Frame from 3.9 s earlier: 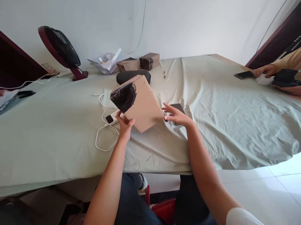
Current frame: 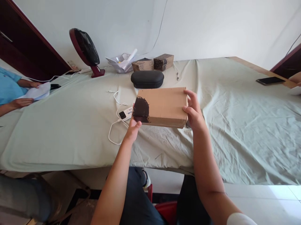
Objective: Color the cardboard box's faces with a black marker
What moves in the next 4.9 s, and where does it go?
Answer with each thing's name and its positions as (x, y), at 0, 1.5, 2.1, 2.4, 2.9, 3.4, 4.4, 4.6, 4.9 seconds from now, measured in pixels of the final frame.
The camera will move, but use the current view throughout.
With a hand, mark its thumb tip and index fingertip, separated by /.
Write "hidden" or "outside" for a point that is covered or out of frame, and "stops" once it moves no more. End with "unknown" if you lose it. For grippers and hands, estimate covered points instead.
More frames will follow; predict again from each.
cardboard box with black-colored corner: (161, 107) (157, 111) (151, 109) (151, 105) (158, 114) (163, 125) (156, 112) stops
left hand: (141, 120)/(139, 105) (141, 123)/(126, 102) (143, 125)/(139, 114) (140, 127)/(137, 110) (150, 135)/(137, 108) (154, 141)/(149, 115) (140, 124)/(139, 117) stops
right hand: (182, 108)/(184, 88) (178, 131)/(179, 102) (170, 129)/(169, 102) (169, 129)/(169, 102) (169, 127)/(164, 114) (180, 107)/(168, 112) (167, 131)/(169, 98) stops

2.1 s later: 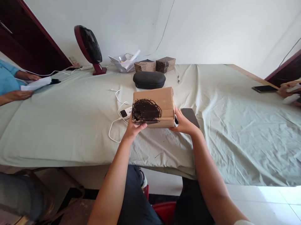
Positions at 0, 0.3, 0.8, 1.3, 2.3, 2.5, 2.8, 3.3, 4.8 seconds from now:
cardboard box with black-colored corner: (153, 108) (153, 105) (161, 113) (164, 124) (158, 112) (156, 113) (157, 112) (154, 113) (160, 111)
left hand: (145, 124)/(141, 112) (142, 126)/(140, 109) (153, 133)/(141, 107) (156, 139)/(153, 113) (142, 123)/(141, 116) (142, 122)/(142, 115) (143, 122)/(143, 115) (140, 121)/(141, 116) (145, 126)/(137, 108)
right hand: (170, 129)/(171, 103) (169, 129)/(170, 103) (170, 127)/(165, 114) (182, 108)/(170, 113) (169, 130)/(171, 99) (168, 131)/(172, 98) (168, 132)/(172, 98) (166, 132)/(171, 97) (173, 121)/(167, 105)

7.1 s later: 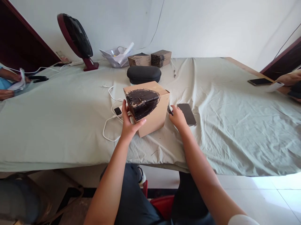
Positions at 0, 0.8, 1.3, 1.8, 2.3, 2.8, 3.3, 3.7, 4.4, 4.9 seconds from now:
black marker: (170, 111) (171, 111) (175, 112) (182, 114) (195, 118) (166, 136) (184, 120) (190, 106) (198, 109) (175, 112)
left hand: (146, 121)/(125, 100) (149, 122)/(129, 101) (150, 123)/(130, 101) (152, 123)/(131, 100) (151, 121)/(127, 101) (155, 122)/(130, 103) (154, 124)/(136, 104) (154, 126)/(135, 104) (153, 125)/(130, 102) (150, 122)/(127, 101)
right hand: (172, 115)/(171, 106) (171, 113)/(170, 113) (170, 111)/(169, 110) (171, 105)/(172, 102) (175, 114)/(181, 113) (152, 125)/(154, 128) (166, 111)/(169, 113) (174, 101)/(177, 107) (182, 105)/(185, 109) (161, 111)/(165, 113)

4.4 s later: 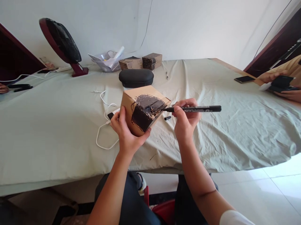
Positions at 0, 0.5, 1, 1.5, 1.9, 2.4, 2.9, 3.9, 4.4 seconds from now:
cardboard box with black-colored corner: (144, 109) (142, 111) (140, 104) stops
black marker: (193, 109) (171, 114) (175, 118) (169, 122) (175, 125) (172, 132) (168, 130) (168, 130) (165, 126)
black marker cap: (167, 118) (167, 118) (167, 118) (163, 120) (160, 122) (159, 121) (160, 124) (160, 126) (160, 122)
left hand: (149, 128)/(123, 106) (146, 125)/(120, 105) (142, 119)/(122, 105) (140, 128)/(136, 122) (159, 131)/(162, 128) (159, 127)/(162, 124) (158, 127)/(162, 123) (163, 125)/(163, 126) (155, 126)/(152, 116)
right hand: (177, 106)/(180, 110) (156, 114)/(160, 115) (170, 115)/(167, 115) (168, 125)/(162, 122) (173, 129)/(169, 116) (171, 132)/(168, 125) (171, 134)/(166, 130) (168, 132)/(163, 128) (165, 126)/(163, 128)

